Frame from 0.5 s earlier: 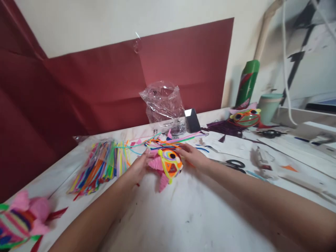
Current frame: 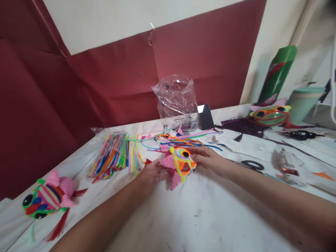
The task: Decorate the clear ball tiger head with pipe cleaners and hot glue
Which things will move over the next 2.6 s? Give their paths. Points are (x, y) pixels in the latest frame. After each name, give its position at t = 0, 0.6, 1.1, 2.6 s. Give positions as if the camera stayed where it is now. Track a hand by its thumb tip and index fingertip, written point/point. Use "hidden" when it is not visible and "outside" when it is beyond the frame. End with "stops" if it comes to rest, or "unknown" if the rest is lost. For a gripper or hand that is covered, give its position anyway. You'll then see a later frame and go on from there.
orange pipe cleaner tiger head ball: (180, 163) (175, 170) hidden (128, 160)
right hand: (190, 156)/(185, 150) (191, 183)/(187, 182) (172, 189)/(174, 194) (181, 146)/(181, 138)

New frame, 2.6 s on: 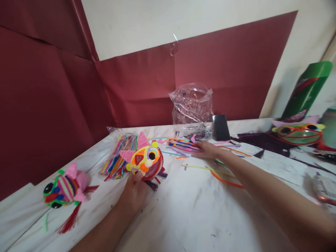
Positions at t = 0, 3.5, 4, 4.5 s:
orange pipe cleaner tiger head ball: (145, 161) hidden (250, 176) (288, 150)
left hand: (143, 169)/(151, 166) (117, 157)/(118, 151) (174, 154)/(175, 143) (179, 147)/(183, 149)

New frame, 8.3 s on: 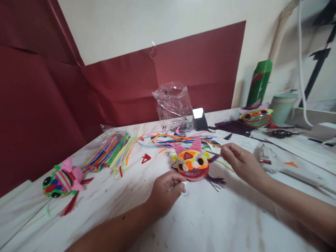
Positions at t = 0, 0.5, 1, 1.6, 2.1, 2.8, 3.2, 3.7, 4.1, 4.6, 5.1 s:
small white pipe cleaner piece: (184, 183) (185, 185) (185, 185) (193, 191) (188, 187) (191, 188) (192, 187) (193, 187) (193, 188) (194, 189) (182, 186)
left hand: (185, 186)/(184, 183) (183, 188)/(187, 185) (186, 187)/(186, 184) (193, 192)/(188, 190) (194, 192)/(186, 188) (195, 188)/(188, 187) (193, 187)/(187, 185) (196, 188)/(188, 185) (198, 189)/(190, 188) (198, 189)/(190, 188) (184, 189)/(183, 188)
right hand: (221, 148)/(225, 157) (219, 155)/(221, 160) (217, 167)/(219, 172) (197, 194)/(196, 198) (197, 190)/(195, 194) (197, 191)/(197, 196) (197, 190)/(199, 196) (196, 192)/(200, 198) (198, 190)/(199, 198) (199, 192)/(203, 199) (195, 182)/(199, 188)

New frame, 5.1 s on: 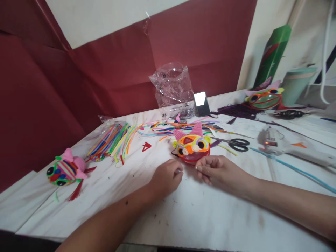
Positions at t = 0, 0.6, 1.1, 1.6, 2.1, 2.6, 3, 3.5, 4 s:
small white pipe cleaner piece: (182, 171) hidden hidden hidden hidden hidden (189, 169) (193, 173) (194, 176)
left hand: (183, 174)/(183, 173) (195, 176)/(194, 180) (179, 162)/(177, 171) (180, 161)/(176, 171) (183, 165)/(183, 176) (179, 174)/(180, 173) (191, 166)/(187, 167) (195, 171)/(191, 171) (198, 174)/(192, 174)
right hand: (195, 167)/(199, 172) (193, 176)/(197, 180) (194, 174)/(196, 181) (194, 176)/(198, 183) (195, 176)/(202, 183) (216, 144)/(217, 147) (204, 171)/(203, 175) (200, 174)/(200, 180) (198, 176)/(204, 182)

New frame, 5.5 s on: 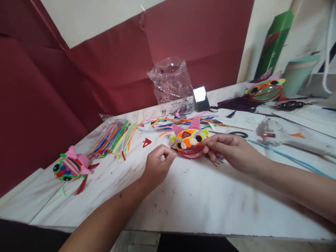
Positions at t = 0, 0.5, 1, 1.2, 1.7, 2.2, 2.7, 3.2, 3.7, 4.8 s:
left hand: (174, 153)/(169, 161) (178, 159)/(176, 168) (181, 160)/(179, 168) (179, 159)/(174, 166) (173, 154)/(171, 162) (171, 150)/(166, 161) (174, 149)/(175, 158) (178, 156)/(179, 162) (181, 162)/(180, 162) (179, 158)/(175, 165)
right hand: (207, 143)/(203, 147) (209, 137)/(209, 140) (213, 132)/(212, 133) (250, 101)/(247, 101) (250, 107)/(243, 107) (227, 121)/(221, 123) (219, 132)/(215, 133) (219, 134)/(215, 134) (219, 134)/(215, 135) (218, 135)/(212, 135)

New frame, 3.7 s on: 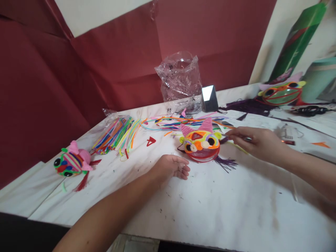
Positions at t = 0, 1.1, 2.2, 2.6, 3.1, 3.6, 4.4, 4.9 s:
orange pipe cleaner tiger head ball: (201, 145) (201, 145) (201, 145) (201, 145) (201, 145) (197, 143) (187, 143) (189, 145)
left hand: (190, 165)/(188, 165) (188, 161)/(182, 167) (191, 164)/(188, 163) (188, 164)/(186, 162) (177, 152)/(177, 150) (189, 159)/(180, 139) (184, 156)/(184, 139) (187, 157)/(184, 139)
right hand: (233, 137)/(227, 137) (233, 138)/(224, 138) (232, 140)/(224, 140) (231, 140)/(225, 140) (231, 140)/(225, 140) (213, 149)/(214, 148) (294, 115)/(286, 116) (305, 153)/(310, 153)

